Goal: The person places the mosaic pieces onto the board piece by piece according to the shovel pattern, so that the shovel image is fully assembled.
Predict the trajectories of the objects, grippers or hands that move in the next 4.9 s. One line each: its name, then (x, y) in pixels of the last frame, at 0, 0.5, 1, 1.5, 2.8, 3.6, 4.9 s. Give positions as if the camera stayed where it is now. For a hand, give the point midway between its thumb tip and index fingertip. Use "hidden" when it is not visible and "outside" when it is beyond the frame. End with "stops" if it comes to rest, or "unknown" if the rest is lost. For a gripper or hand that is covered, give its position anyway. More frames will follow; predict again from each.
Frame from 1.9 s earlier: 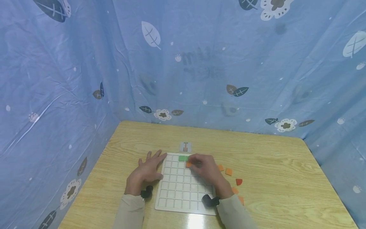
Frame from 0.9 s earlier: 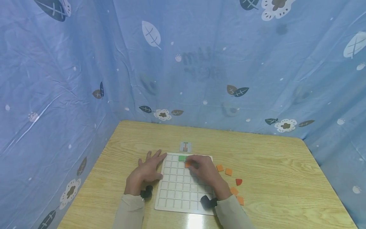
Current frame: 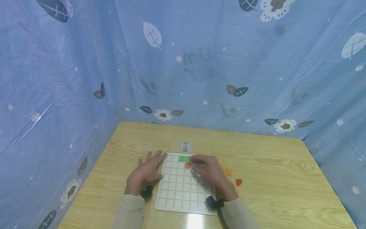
orange square tile: (242, 200) (242, 200) (242, 200) (242, 200) (241, 200) (245, 194) (205, 163)
right hand: (192, 164) (210, 172) (241, 183) (249, 192) (243, 201) (247, 194) (208, 163)

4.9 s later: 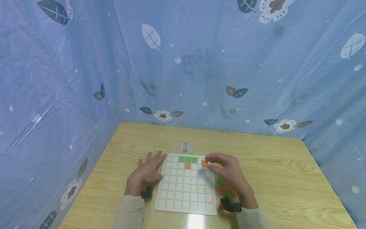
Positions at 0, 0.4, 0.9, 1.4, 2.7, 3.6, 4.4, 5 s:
orange square tile: (205, 163) (196, 165) (190, 171) stops
right hand: (207, 164) (199, 165) (193, 171) (191, 172) (188, 172) (213, 177) (237, 189) (235, 190)

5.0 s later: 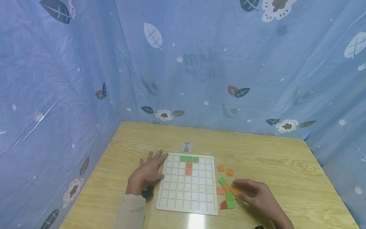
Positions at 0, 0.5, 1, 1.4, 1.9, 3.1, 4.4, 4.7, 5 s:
orange square tile: (235, 191) (237, 194) (238, 195) (237, 195) (238, 195) (229, 178) (201, 173) (196, 175) (192, 177)
right hand: (236, 190) (239, 193) (240, 196) (240, 195) (240, 195) (233, 179) (203, 173) (198, 176) (195, 178)

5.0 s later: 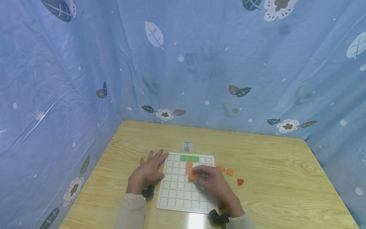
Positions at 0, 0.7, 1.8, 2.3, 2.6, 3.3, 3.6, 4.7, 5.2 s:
right hand: (195, 178) (192, 179) (191, 178) (202, 165) (214, 159) (234, 160) (237, 164) (234, 171) (233, 171)

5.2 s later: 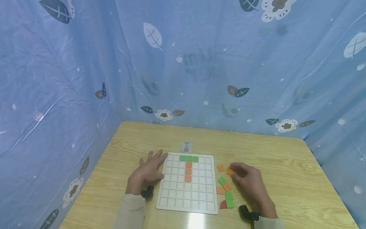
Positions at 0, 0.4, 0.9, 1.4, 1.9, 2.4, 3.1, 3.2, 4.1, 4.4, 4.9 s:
orange square tile: (229, 171) (230, 171) (233, 171) (230, 171) (215, 172) (202, 173) (191, 181) (190, 182) (188, 186) stops
right hand: (233, 171) (232, 171) (236, 171) (233, 172) (217, 173) (205, 174) (193, 182) (191, 183) (189, 186) stops

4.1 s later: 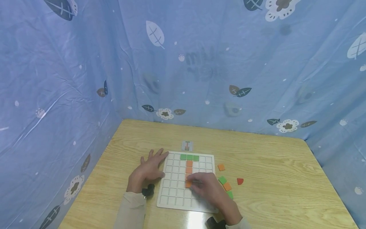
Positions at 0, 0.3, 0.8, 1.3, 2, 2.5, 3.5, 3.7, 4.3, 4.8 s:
right hand: (190, 185) (189, 186) (189, 186) (198, 173) (220, 154) (224, 160) (223, 168) stops

